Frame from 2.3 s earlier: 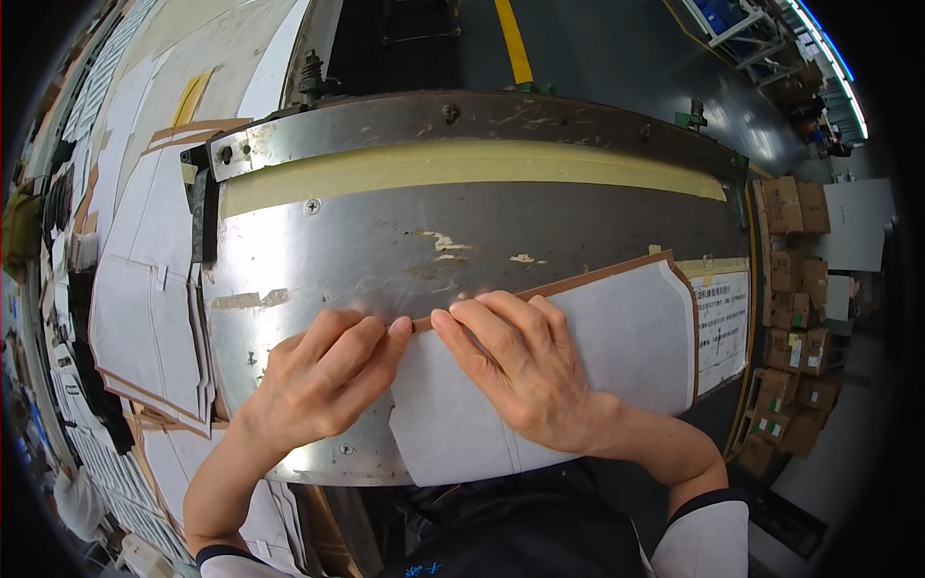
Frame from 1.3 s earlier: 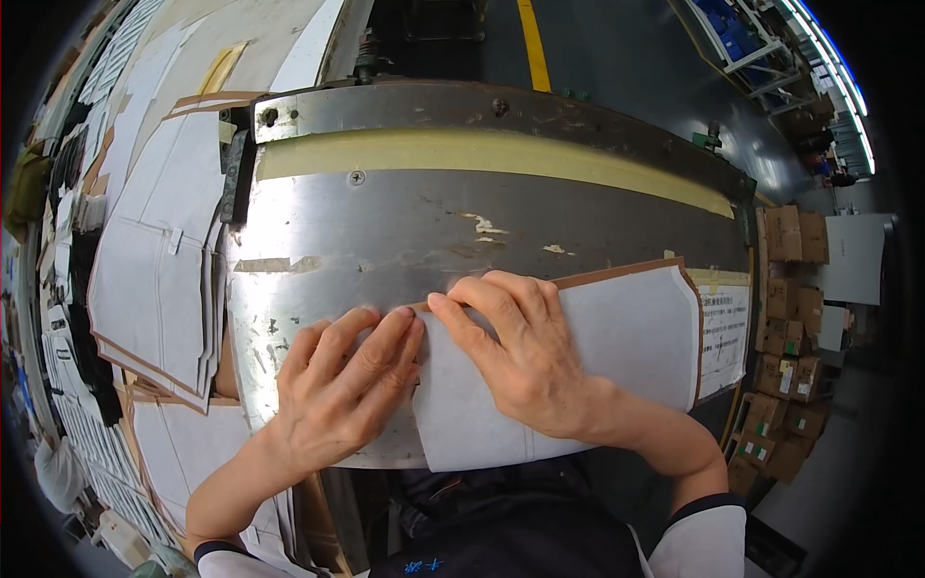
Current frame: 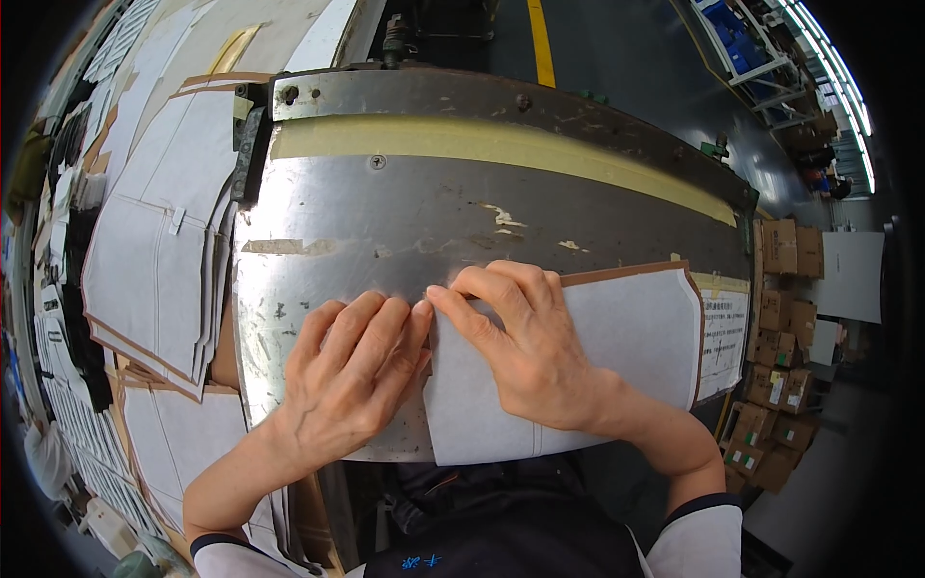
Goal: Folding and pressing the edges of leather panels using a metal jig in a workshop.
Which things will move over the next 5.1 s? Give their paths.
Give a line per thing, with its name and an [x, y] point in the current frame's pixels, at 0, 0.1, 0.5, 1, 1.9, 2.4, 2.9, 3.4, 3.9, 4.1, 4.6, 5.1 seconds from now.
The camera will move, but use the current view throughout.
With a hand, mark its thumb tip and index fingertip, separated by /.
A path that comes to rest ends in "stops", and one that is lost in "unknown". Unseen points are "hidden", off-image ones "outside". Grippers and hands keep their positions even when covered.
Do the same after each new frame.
white-lined brown leather panel: [564, 393] [564, 393] [559, 393] [561, 391] [558, 387] [560, 379] [558, 396] [552, 321] [509, 303] [513, 292] [450, 335] [119, 220]
left hand: [402, 354]/[424, 306] [401, 353]/[424, 306] [403, 348]/[419, 309] [402, 347]/[418, 320] [412, 336]/[441, 289] [447, 333]/[438, 282] [466, 337]/[444, 311] [333, 406]/[343, 400] [310, 448]/[336, 437] [316, 431]/[339, 419] [257, 415]/[253, 403] [114, 339]/[124, 329]
right hand: [481, 339]/[444, 291] [483, 339]/[444, 292] [474, 341]/[442, 294] [488, 332]/[465, 289] [504, 325]/[485, 283] [689, 384]/[701, 368] [675, 421]/[674, 418] [646, 122]/[663, 87] [685, 276]/[689, 260] [668, 272]/[688, 251] [712, 289]/[710, 250] [174, 37]/[185, 18]

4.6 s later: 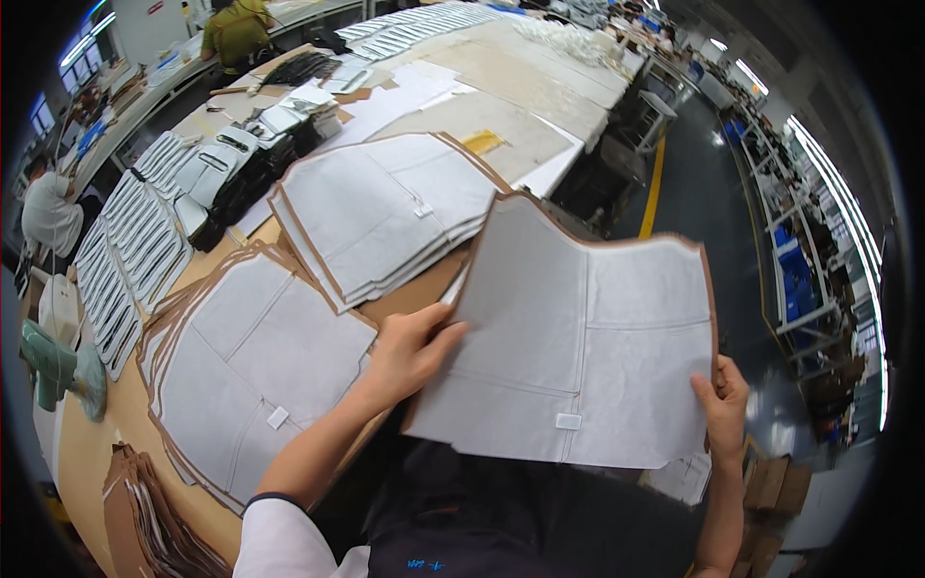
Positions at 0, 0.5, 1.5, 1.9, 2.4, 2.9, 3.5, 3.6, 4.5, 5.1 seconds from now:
white-lined brown leather panel: [575, 344] [395, 170] [404, 210] stops
white-lined brown leather panel: [257, 368] [257, 368] [257, 368] [257, 368] [248, 380] [229, 196] [595, 355] [595, 378] [567, 397] [565, 399]
left hand: [456, 325]/[442, 324] [302, 219]/[309, 222] [294, 473]/[262, 447] [277, 499]/[244, 480] [241, 506]/[235, 492] [202, 440]/[236, 402] [521, 276]/[541, 288] [536, 321]/[536, 309] [614, 341]/[620, 307] [623, 323]/[631, 295]
right hand: [690, 375]/[693, 360] [507, 125]/[509, 115] [435, 435]/[431, 428] [312, 437]/[299, 415] [305, 452]/[274, 450] [300, 208]/[306, 212] [670, 451]/[666, 446] [646, 469]/[642, 466] [624, 357]/[637, 330] [630, 338]/[645, 315]

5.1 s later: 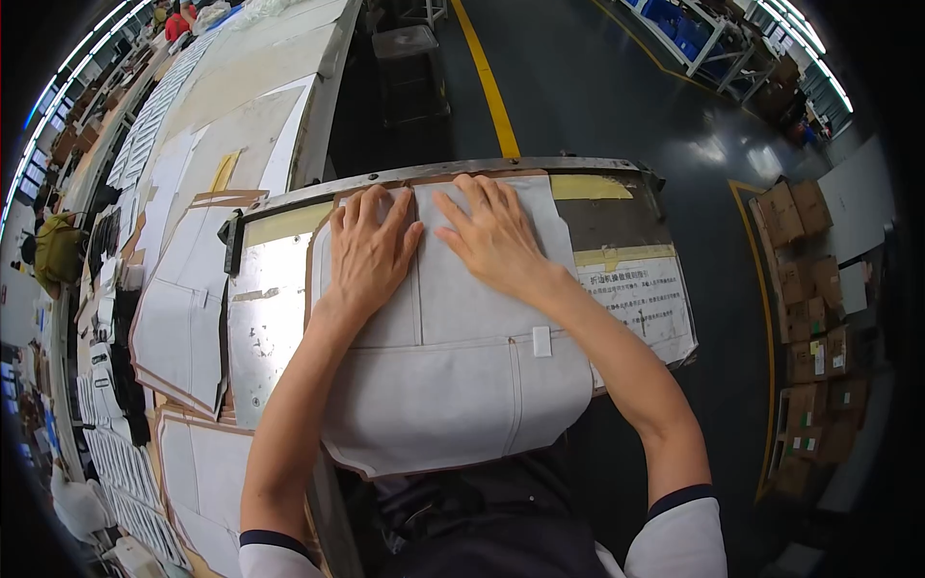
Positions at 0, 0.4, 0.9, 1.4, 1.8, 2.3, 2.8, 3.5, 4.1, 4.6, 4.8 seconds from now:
white-lined brown leather panel: [448, 335] [442, 342] [440, 337] [428, 337] [424, 336] [448, 336] [454, 338] [456, 337] [462, 333] [461, 337] [456, 341]
left hand: [416, 229]/[404, 191] [414, 225]/[401, 193] [425, 229]/[405, 194] [407, 229]/[395, 194] [408, 225]/[395, 194] [416, 231]/[398, 195] [425, 227]/[400, 196] [421, 220]/[406, 188] [401, 239]/[383, 204] [413, 252]/[393, 210] [421, 258]/[397, 209]
right hand: [438, 237]/[438, 197] [421, 226]/[430, 191] [482, 233]/[498, 190] [469, 239]/[493, 202] [464, 234]/[490, 190] [475, 220]/[498, 184] stops

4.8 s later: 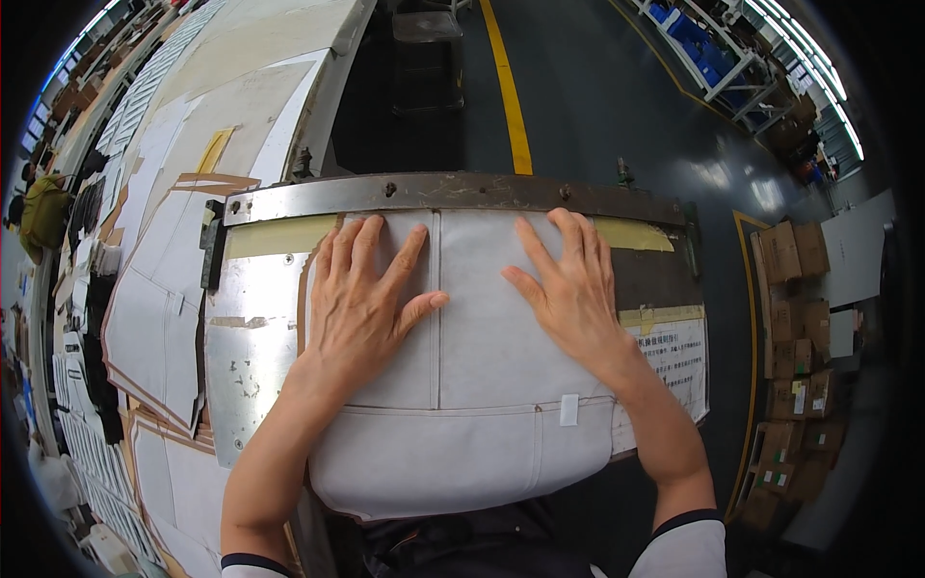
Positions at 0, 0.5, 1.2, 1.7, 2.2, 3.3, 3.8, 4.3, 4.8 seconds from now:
white-lined brown leather panel: [462, 379] [459, 377] [456, 374] [460, 381] [461, 383] [449, 440] [456, 438] stops
left hand: [441, 296]/[416, 230] [435, 295]/[412, 234] [431, 310]/[408, 245] [417, 305]/[402, 242] [415, 294]/[390, 237] [438, 353]/[462, 303] [430, 361]/[465, 311] [429, 362]/[457, 312] [439, 363]/[471, 318]
right hand: [502, 277]/[524, 225] [504, 286]/[526, 233] [513, 295]/[534, 245] [505, 292]/[529, 243] [508, 283]/[529, 236] [510, 337]/[504, 324] [509, 349]/[507, 337] [509, 344]/[503, 329] [546, 352]/[544, 339]

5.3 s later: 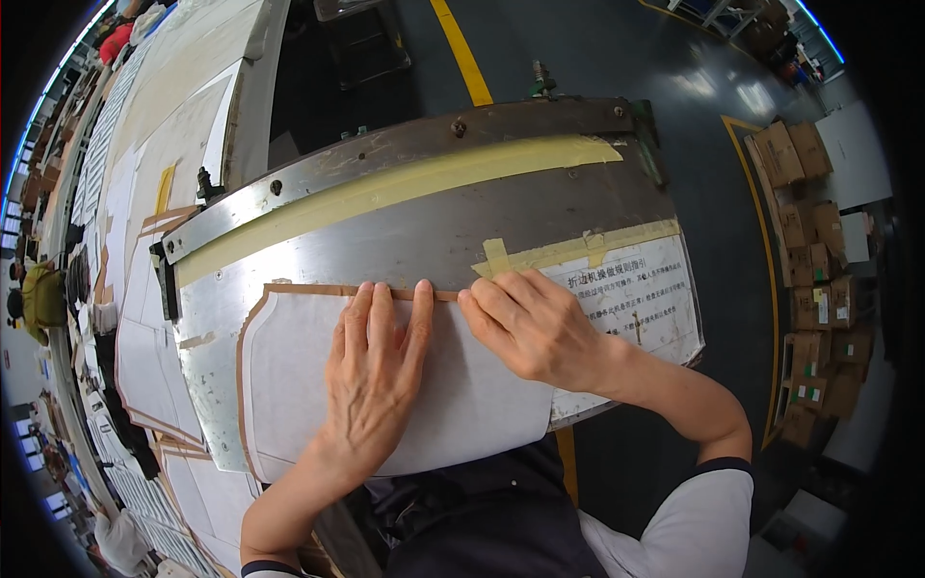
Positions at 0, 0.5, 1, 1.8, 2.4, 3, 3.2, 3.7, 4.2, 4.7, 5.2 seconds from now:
white-lined brown leather panel: [402, 419] [408, 420] [411, 421] [404, 424] [382, 427] [380, 425] [378, 424] [369, 424] [361, 422] [369, 423] [380, 422]
left hand: [394, 344]/[404, 285] [406, 336]/[434, 289] [419, 343]/[446, 292] [455, 346]/[479, 289] [306, 356]/[306, 316] [328, 342]/[306, 302] [327, 341]/[302, 299] [318, 344]/[296, 304] [312, 343]/[293, 307] [299, 337]/[290, 310] [294, 325]/[288, 282]
right hand: [492, 315]/[480, 302] [540, 317]/[519, 292] [556, 309]/[545, 288] [527, 325]/[511, 300] [495, 324]/[482, 300] [375, 298]/[355, 285] [383, 303]/[357, 289] [376, 315]/[331, 285] [335, 316]/[297, 285] [344, 314]/[302, 287] [431, 315]/[422, 282]

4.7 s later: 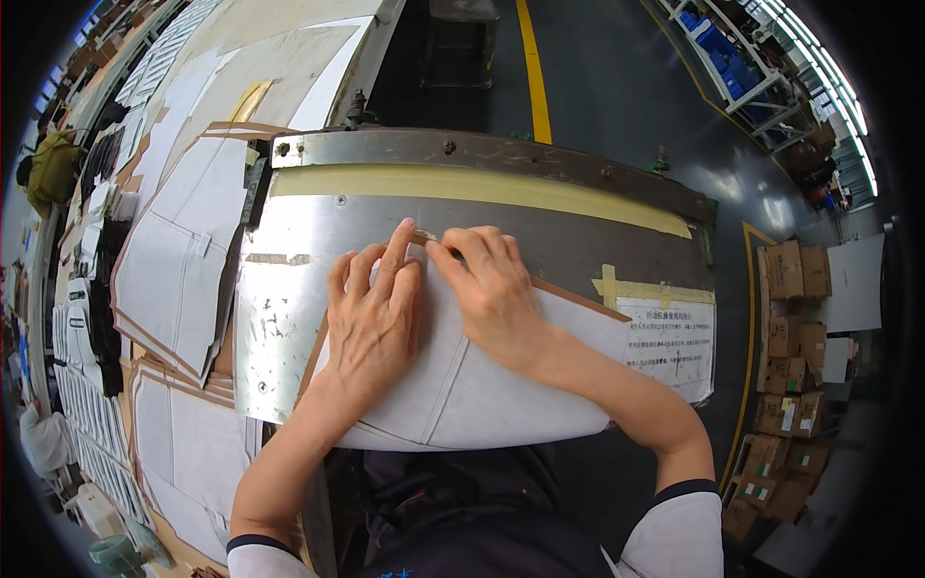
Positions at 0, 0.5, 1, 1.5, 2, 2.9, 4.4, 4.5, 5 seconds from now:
white-lined brown leather panel: [455, 394] [452, 398] [427, 408] [415, 374] [467, 282] [483, 324] [501, 338] [503, 340] [508, 340]
left hand: [402, 293]/[409, 263] [399, 280]/[418, 236] [288, 426]/[279, 405] [178, 361]/[164, 340] [438, 109]/[440, 100] [461, 251]/[454, 191] [454, 202]/[455, 163] [451, 201]/[453, 163] [449, 202]/[447, 166]
right hand: [459, 286]/[437, 246] [536, 311]/[543, 280] [487, 310]/[493, 298] [611, 365]/[624, 353] [594, 348]/[595, 330] [523, 442]/[520, 396] [473, 208]/[485, 172] [474, 209]/[487, 172] [554, 234]/[574, 198]

